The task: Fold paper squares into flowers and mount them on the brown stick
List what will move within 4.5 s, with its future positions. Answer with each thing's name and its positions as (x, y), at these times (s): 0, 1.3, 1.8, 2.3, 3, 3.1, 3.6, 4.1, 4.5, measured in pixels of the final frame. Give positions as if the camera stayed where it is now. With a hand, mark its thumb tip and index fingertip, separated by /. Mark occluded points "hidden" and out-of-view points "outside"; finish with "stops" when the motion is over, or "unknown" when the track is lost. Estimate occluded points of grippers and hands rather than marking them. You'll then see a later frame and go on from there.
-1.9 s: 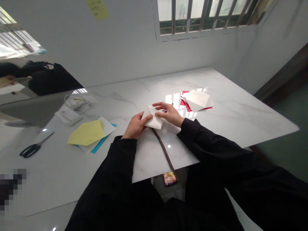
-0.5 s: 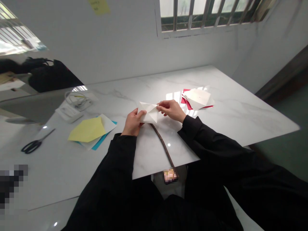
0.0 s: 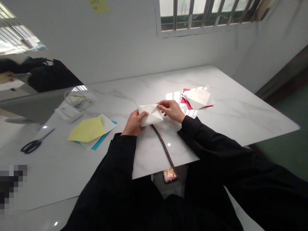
white folded paper: (151, 114) (152, 115) (152, 115) (150, 114) (150, 113) (150, 112) (151, 109) stops
left hand: (150, 113)/(149, 110) (152, 111)/(153, 108) (152, 111)/(153, 109) (150, 111)/(150, 109) (149, 107)/(150, 107) (149, 106)/(151, 105) (153, 112)/(151, 105) (144, 103)/(148, 104) (152, 109)/(151, 106)
right hand: (157, 106)/(156, 107) (156, 104)/(157, 108) (154, 107)/(157, 109) (149, 114)/(149, 112) (151, 115)/(150, 109) (152, 114)/(151, 109) (153, 111)/(153, 107) stops

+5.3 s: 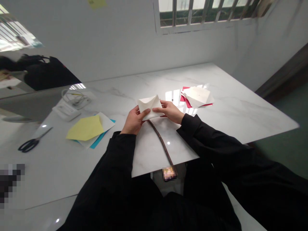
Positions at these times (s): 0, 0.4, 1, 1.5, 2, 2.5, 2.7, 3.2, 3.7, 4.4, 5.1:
white folded paper: (150, 107) (149, 107) (149, 108) (149, 110) (149, 110) (149, 109) (150, 110) (149, 112) (148, 112) (148, 111) (144, 106)
left hand: (153, 109)/(149, 103) (151, 109)/(147, 102) (147, 109)/(140, 103) (147, 108)/(144, 106) (146, 108)/(143, 105) (146, 107)/(143, 105) (147, 107)/(144, 105) (147, 108)/(142, 101) (148, 108)/(142, 101) (150, 107)/(149, 106) (143, 103)/(144, 103)
right hand: (152, 109)/(152, 105) (152, 105)/(151, 103) (155, 108)/(156, 101) (154, 109)/(155, 102) (153, 111)/(154, 103) (155, 94)/(151, 100) (154, 100)/(152, 103) (152, 104)/(152, 105) (151, 113)/(150, 108) (152, 112)/(151, 109) (152, 108)/(153, 109)

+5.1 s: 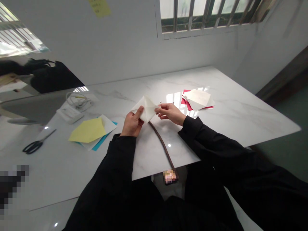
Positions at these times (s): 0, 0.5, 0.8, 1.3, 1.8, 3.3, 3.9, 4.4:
white folded paper: (145, 109) (146, 107) (146, 108) (146, 101) (150, 111) (163, 120) stops
brown stick: (165, 149) (165, 149) (165, 149) (165, 149) (169, 147) (168, 153) (166, 155) (168, 153)
left hand: (145, 106)/(146, 106) (146, 107)/(146, 108) (145, 106)/(145, 106) (143, 108)/(138, 104) (143, 109)/(141, 105) (162, 128)/(160, 129) (158, 126)/(156, 128) (157, 125)/(156, 127)
right hand: (154, 110)/(155, 111) (155, 105)/(157, 112) (156, 107)/(158, 111) (152, 112)/(154, 114) (156, 130)/(156, 125) (170, 128)/(170, 128) (174, 126)/(173, 125) (174, 127)/(173, 126)

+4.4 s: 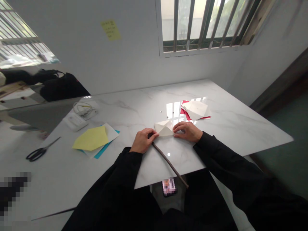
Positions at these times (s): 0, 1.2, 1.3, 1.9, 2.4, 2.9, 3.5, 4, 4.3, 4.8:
brown stick: (168, 162) (164, 163) (164, 163) (162, 163) (162, 163) (162, 163) (165, 163) stops
left hand: (159, 134)/(157, 136) (162, 139)/(162, 134) (162, 140)/(163, 135) (161, 141)/(163, 138) (160, 141)/(163, 140) (161, 142)/(162, 141) (162, 137)/(159, 140) (161, 135)/(160, 134) (161, 134)/(165, 131) (162, 135)/(165, 131)
right hand: (174, 135)/(173, 134) (175, 135)/(171, 130) (174, 136)/(168, 127) (169, 139)/(163, 128) (170, 137)/(164, 127) (170, 135)/(163, 128) (170, 134)/(164, 128) (170, 132)/(164, 129) (170, 132)/(165, 125) (169, 132)/(167, 132)

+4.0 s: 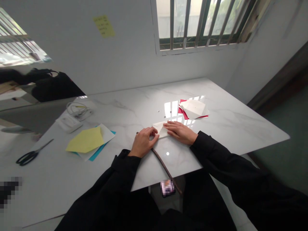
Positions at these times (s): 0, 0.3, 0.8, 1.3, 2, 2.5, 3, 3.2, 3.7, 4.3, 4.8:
left hand: (158, 135)/(157, 134) (158, 135)/(162, 131) (160, 135)/(162, 132) (160, 135)/(163, 131) (160, 135)/(163, 132) (161, 137)/(164, 133) (162, 137)/(163, 132) (162, 137)/(163, 132) (162, 129)/(160, 128) (158, 125)/(155, 125) (157, 125)/(155, 121)
right hand: (167, 132)/(161, 129) (168, 132)/(162, 125) (166, 132)/(164, 132) (167, 132)/(163, 132) (168, 140)/(161, 138) (178, 146)/(170, 137) (173, 149)/(165, 139) (176, 147)/(168, 137) stops

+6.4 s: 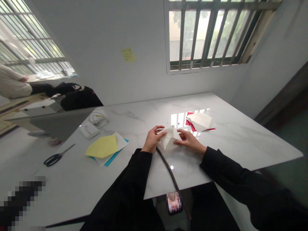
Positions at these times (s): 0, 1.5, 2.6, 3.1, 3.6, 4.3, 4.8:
white folded paper: (170, 137) (165, 131) (164, 130) (162, 129) (164, 130) stops
left hand: (168, 131)/(164, 128) (168, 131)/(164, 129) (165, 130)/(163, 129) (162, 129)/(160, 128) (165, 130)/(163, 129) stops

